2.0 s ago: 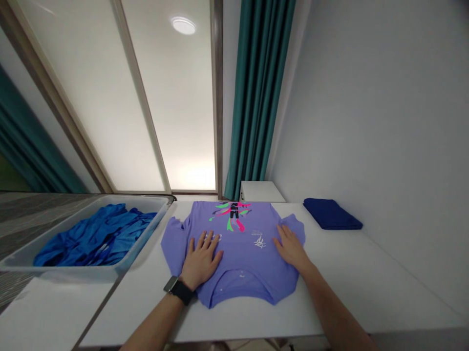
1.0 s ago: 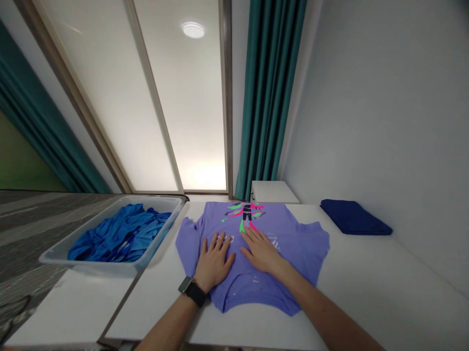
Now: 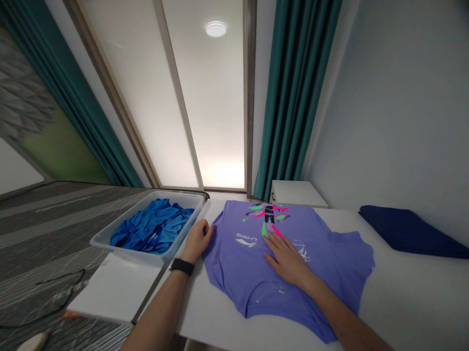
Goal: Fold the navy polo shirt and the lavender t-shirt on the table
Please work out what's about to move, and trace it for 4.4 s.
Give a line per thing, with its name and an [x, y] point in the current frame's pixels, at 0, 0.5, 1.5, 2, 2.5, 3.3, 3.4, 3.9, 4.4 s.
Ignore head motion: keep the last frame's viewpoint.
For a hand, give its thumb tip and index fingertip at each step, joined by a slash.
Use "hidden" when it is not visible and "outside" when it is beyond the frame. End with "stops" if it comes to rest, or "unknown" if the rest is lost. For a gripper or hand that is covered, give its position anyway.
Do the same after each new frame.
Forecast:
lavender printed t-shirt: [274, 255] [276, 254] [280, 256] [278, 228] [279, 235] [279, 243] [280, 243] [276, 218] [275, 249]
left hand: [214, 225]/[209, 232] [219, 230]/[218, 228] [227, 229]/[221, 230] [233, 223]/[231, 219] [231, 224]/[234, 226] [222, 235]/[226, 231] [224, 236]/[227, 231] [223, 216]/[227, 213] [214, 241]/[214, 233]
right hand: [266, 255]/[263, 238] [269, 255]/[265, 239] [335, 244]/[339, 244] [329, 227]/[321, 222] unknown

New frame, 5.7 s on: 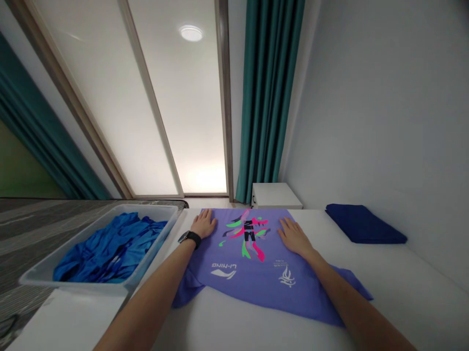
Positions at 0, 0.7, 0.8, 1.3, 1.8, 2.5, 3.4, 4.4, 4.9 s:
lavender printed t-shirt: [253, 261] [253, 261] [253, 261] [253, 261] [253, 261] [253, 261] [253, 261] [250, 251] [251, 249]
right hand: [279, 229]/[281, 220] [284, 215]/[283, 208] [286, 215]/[286, 209] [295, 218]/[294, 211] [280, 218]/[281, 210] [285, 228]/[287, 218] [274, 239]/[274, 228] [271, 274]/[269, 277] [276, 273]/[264, 261]

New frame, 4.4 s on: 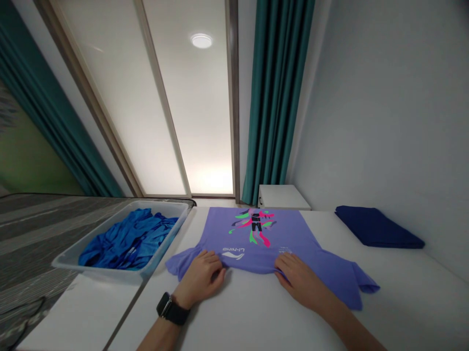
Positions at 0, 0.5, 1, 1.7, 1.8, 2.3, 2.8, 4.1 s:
left hand: [223, 270]/[219, 278] [216, 264]/[218, 262] [217, 259]/[216, 265] [239, 286]/[239, 282] [253, 292]/[250, 281] [251, 262]/[253, 267] [249, 255]/[251, 260] [254, 286]/[255, 284]
right hand: [279, 271]/[277, 274] [284, 270]/[271, 258] [284, 261]/[273, 254] [283, 260]/[273, 254] [283, 259]/[273, 253] [288, 258]/[278, 255] [281, 262]/[277, 260] [306, 279]/[292, 275]

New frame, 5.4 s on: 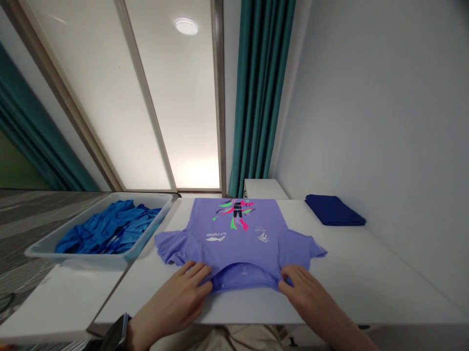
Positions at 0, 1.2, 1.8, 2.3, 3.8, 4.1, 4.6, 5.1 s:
left hand: [199, 300]/[207, 298] [212, 280]/[218, 254] [227, 277]/[232, 254] [204, 286]/[215, 264] [271, 240]/[271, 236] [289, 238]/[291, 231] [287, 240]/[291, 237] [287, 240]/[291, 238]
right hand: [289, 287]/[281, 293] [262, 276]/[261, 255] [262, 268]/[257, 250] [270, 262]/[266, 247] [294, 255]/[282, 243] [307, 255]/[297, 243] [319, 247]/[315, 242] [332, 234]/[322, 230]

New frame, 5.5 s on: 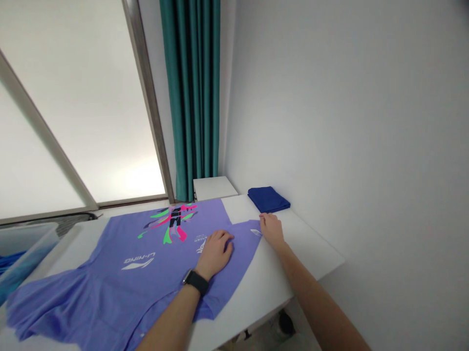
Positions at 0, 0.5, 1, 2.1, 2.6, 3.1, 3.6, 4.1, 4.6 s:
left hand: [230, 244]/[235, 240] [231, 243]/[235, 240] [230, 243]/[235, 240] [231, 243]/[236, 241] [230, 244]/[235, 241] [232, 245]/[237, 241] [255, 277]/[259, 255] stops
right hand: [263, 218]/[260, 218] [256, 218]/[251, 214] [256, 220]/[257, 225] [256, 216]/[244, 212] [258, 220]/[256, 217] [264, 224]/[267, 229] [266, 222]/[264, 219] [272, 222]/[269, 219] [268, 222]/[264, 217]

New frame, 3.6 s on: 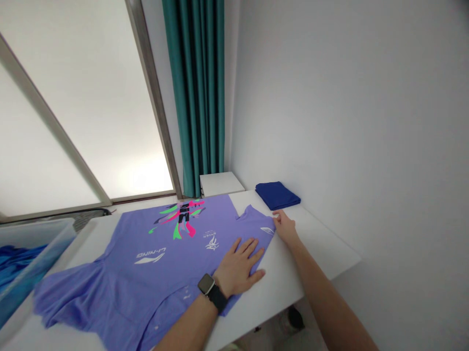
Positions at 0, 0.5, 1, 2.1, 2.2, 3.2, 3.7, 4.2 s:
left hand: [265, 274]/[268, 251] [264, 275]/[267, 254] [264, 272]/[266, 252] [241, 210]/[245, 209] [240, 211]/[244, 211] [241, 217]/[244, 212] [241, 214]/[242, 215] [239, 212]/[242, 211]
right hand: [275, 218]/[272, 214] [281, 218]/[278, 215] [276, 218]/[272, 213] [254, 207]/[249, 206] [253, 207]/[249, 206] [250, 208]/[250, 208] [256, 200]/[255, 202] [256, 198]/[259, 205]

